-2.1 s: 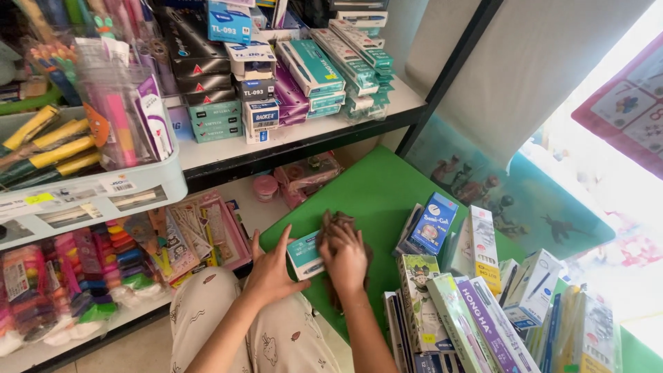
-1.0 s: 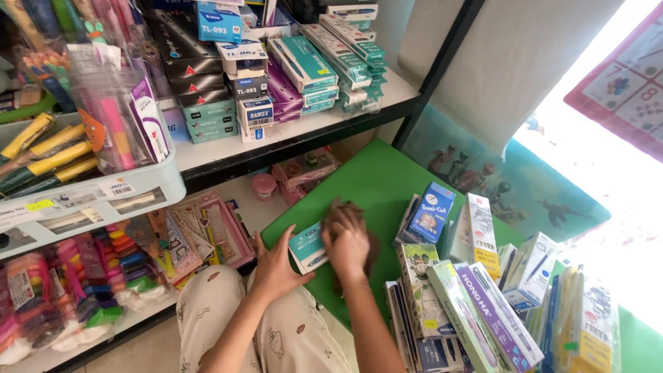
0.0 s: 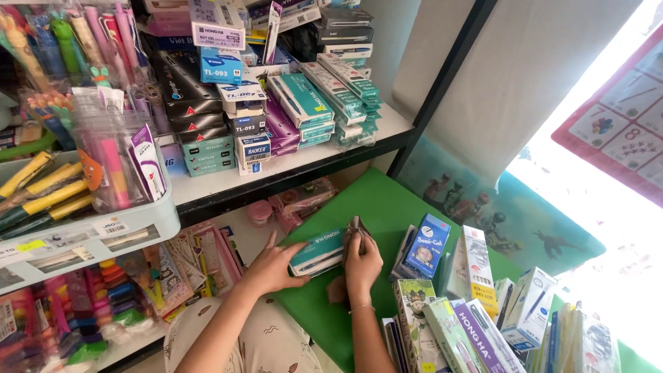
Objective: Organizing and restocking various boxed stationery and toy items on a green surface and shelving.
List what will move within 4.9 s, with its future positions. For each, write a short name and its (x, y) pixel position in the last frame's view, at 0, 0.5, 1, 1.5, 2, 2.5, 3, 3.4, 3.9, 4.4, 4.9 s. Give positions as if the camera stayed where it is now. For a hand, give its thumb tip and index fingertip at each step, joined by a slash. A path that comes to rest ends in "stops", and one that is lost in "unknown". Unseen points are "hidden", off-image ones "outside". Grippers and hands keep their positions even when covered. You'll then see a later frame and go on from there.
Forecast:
teal and white Hong Ha pen box: (318, 252) (316, 250) (324, 245) (313, 247) (307, 249) (308, 248) (298, 255) (310, 260) (300, 257) (299, 250) (302, 251)
brown cloth: (352, 249) (329, 245) (324, 244) (333, 239) (337, 238) (345, 230) (320, 242) (314, 247) (319, 260) (312, 237) (323, 239)
left hand: (310, 282)/(307, 238) (296, 261)/(291, 237) (293, 261)/(287, 240) (302, 260)/(290, 244) (301, 274)/(280, 225) (299, 282)/(279, 235) (297, 280)/(276, 232) (293, 276)/(277, 233) (301, 288)/(281, 242) (296, 262)/(289, 242) (296, 262)/(286, 247)
right hand: (357, 235)/(358, 234) (298, 237)/(303, 238) (289, 239)/(296, 237) (346, 215)/(345, 214) (325, 227)/(331, 220) (334, 234)/(336, 227) (295, 259)/(295, 253) (276, 262)/(279, 252) (321, 237)/(322, 239) (314, 231)/(319, 227) (315, 229)/(319, 226)

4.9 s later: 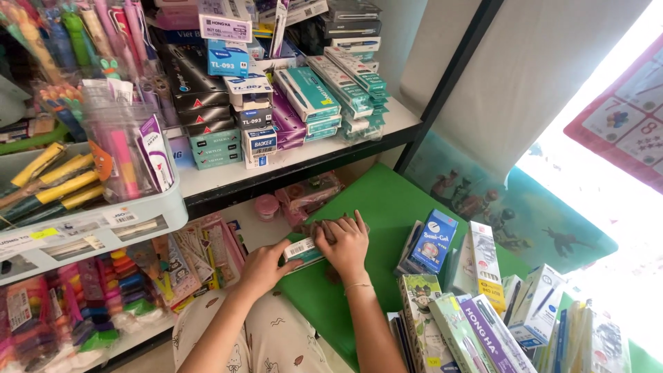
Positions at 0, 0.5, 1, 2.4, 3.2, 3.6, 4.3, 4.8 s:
teal and white Hong Ha pen box: (307, 251) (310, 252) (314, 239) (334, 117) (292, 99) (290, 90) (304, 76) (308, 80)
brown cloth: (327, 238) (331, 242) (322, 248) (336, 253) stops
left hand: (301, 262)/(290, 247) (304, 264)/(293, 247) (305, 254)/(315, 224) (337, 151)/(307, 114) (295, 139)/(296, 118) (298, 130)/(302, 107) (300, 121)/(308, 89) (258, 154)/(265, 116)
right hand: (319, 228)/(324, 226) (325, 234)/(330, 227) (329, 214)/(327, 212) (359, 137)/(359, 130) (310, 113)/(310, 111) (310, 103)/(310, 99) (324, 94)/(333, 87) (284, 91)/(291, 70)

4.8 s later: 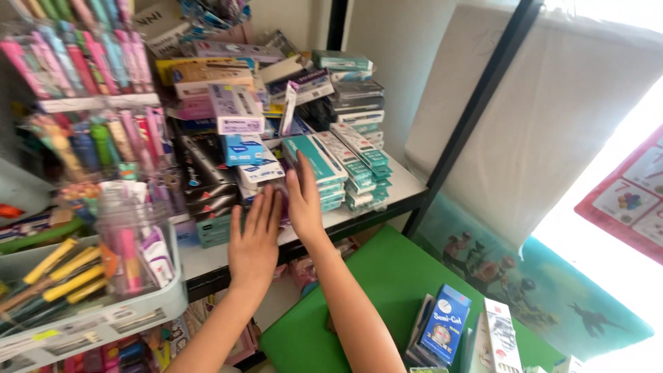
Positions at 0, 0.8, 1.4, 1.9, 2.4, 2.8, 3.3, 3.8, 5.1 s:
brown cloth: (331, 323) (331, 323) (331, 323) (331, 323) (331, 323) (331, 323) (362, 347) (349, 351) (331, 345)
blue Semi-Gel pen box: (443, 325) (443, 325) (443, 325) (443, 325) (442, 311) (449, 305) (339, 307) (310, 344) (310, 345)
left hand: (265, 230)/(273, 193) (277, 225)/(255, 191) (346, 331)/(340, 299) outside/(411, 349) (422, 305)/(421, 301) (442, 324)/(440, 316) (328, 312)/(325, 293) (292, 339)/(290, 332) outside/(275, 316)
right hand: (291, 173)/(298, 152) (284, 162)/(274, 152) (369, 311)/(372, 286) outside (469, 312)/(463, 310) (451, 316)/(446, 313) (366, 336)/(373, 299) (352, 332)/(359, 309) (300, 351)/(301, 343)

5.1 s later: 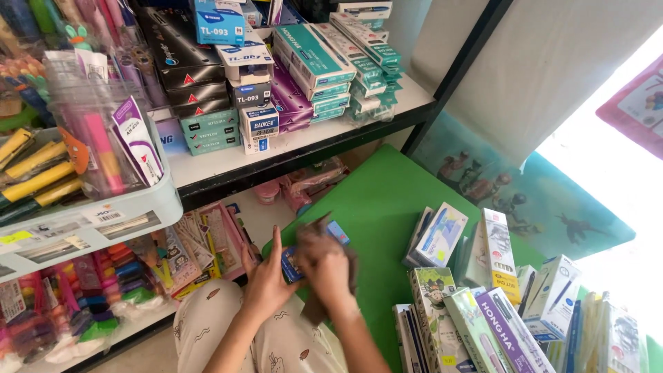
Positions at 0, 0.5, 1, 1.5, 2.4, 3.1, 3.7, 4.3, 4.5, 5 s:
brown cloth: (326, 259) (340, 252) (346, 263) (358, 251) (337, 263) (308, 277) (322, 282) (320, 247) (335, 253) (366, 249)
blue Semi-Gel pen box: (309, 253) (305, 260) (313, 245) (309, 251) (316, 245) (303, 236) (309, 227) (296, 222) (306, 212) (318, 214)
left hand: (304, 284)/(272, 226) (306, 287)/(276, 228) (300, 257)/(293, 243) (301, 263)/(290, 248) (313, 261)/(303, 245) (299, 251)/(290, 232) (309, 232)/(304, 209) (295, 226)/(307, 196) (306, 239)/(320, 217) (314, 242)/(322, 223)
right hand: (299, 258)/(300, 251) (314, 254)/(316, 247) (365, 235)/(385, 222) (327, 231)/(327, 223) (359, 215)/(353, 210) (325, 220)/(314, 221) (341, 229)/(329, 227) (317, 249)/(314, 231) (315, 234)/(314, 221) (334, 230)/(336, 215)

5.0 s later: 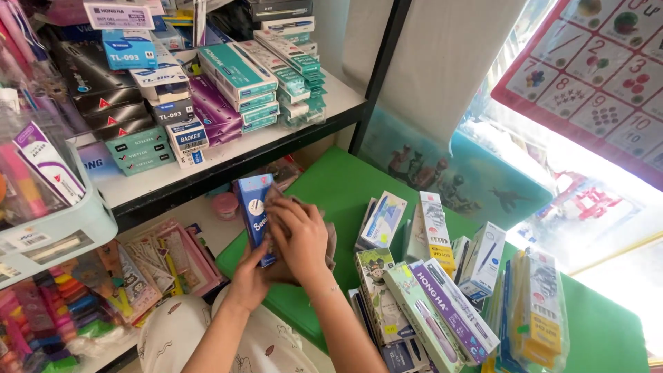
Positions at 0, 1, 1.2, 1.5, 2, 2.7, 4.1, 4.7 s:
brown cloth: (300, 238) (292, 246) (292, 246) (292, 246) (292, 246) (292, 246) (292, 246) (316, 248)
blue Semi-Gel pen box: (258, 216) (245, 135) (223, 115) (206, 100) (203, 91) stops
white and lavender box: (383, 219) (383, 219) (383, 219) (383, 219) (383, 219) (383, 216) (264, 240) (259, 251)
left hand: (258, 242)/(268, 225) (259, 168)/(224, 136) (248, 154)/(210, 118) (220, 146)/(206, 122) (207, 147)/(200, 119) (355, 221)/(349, 214) (225, 211)/(248, 218) (259, 247)/(241, 224)
right hand: (270, 226)/(270, 212) (280, 158)/(278, 142) (258, 130)/(257, 119) (232, 119)/(233, 112) (223, 125)/(235, 112) (362, 226)/(373, 215) (276, 271)/(299, 213) (286, 259)/(293, 224)

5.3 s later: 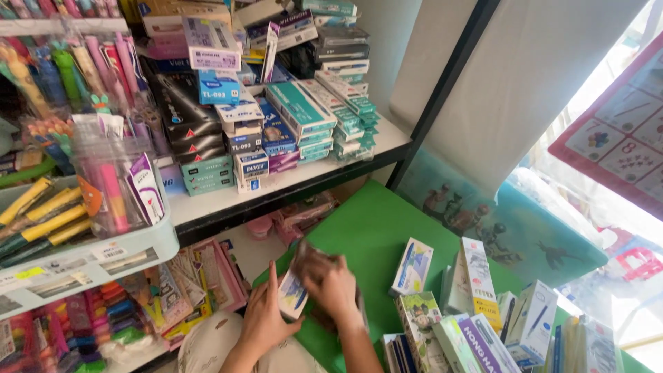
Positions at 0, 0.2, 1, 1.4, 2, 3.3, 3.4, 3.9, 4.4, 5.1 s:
brown cloth: (323, 276) (324, 274) (316, 272) (317, 273) (336, 276) (306, 269) (318, 268) (318, 269) (327, 276) (292, 288)
white and lavender box: (295, 289) (292, 289) (289, 288) (291, 286) (297, 285) (279, 278) (283, 278) (287, 274) (292, 277) (307, 264)
left hand: (301, 317)/(268, 257) (301, 319)/(267, 257) (299, 317)/(262, 259) (300, 318)/(265, 259) (290, 312)/(280, 278) (274, 300)/(263, 277) (278, 296)/(263, 278) (280, 295)/(264, 274) (293, 301)/(273, 262) (280, 301)/(269, 270)
right hand: (303, 284)/(302, 276) (299, 280)/(300, 266) (296, 269)/(297, 255) (303, 265)/(307, 257) (343, 240)/(345, 232) (288, 269)/(289, 255) (300, 255)/(302, 243) (316, 254)/(319, 241) (308, 269)/(310, 258) (275, 296)/(273, 277)

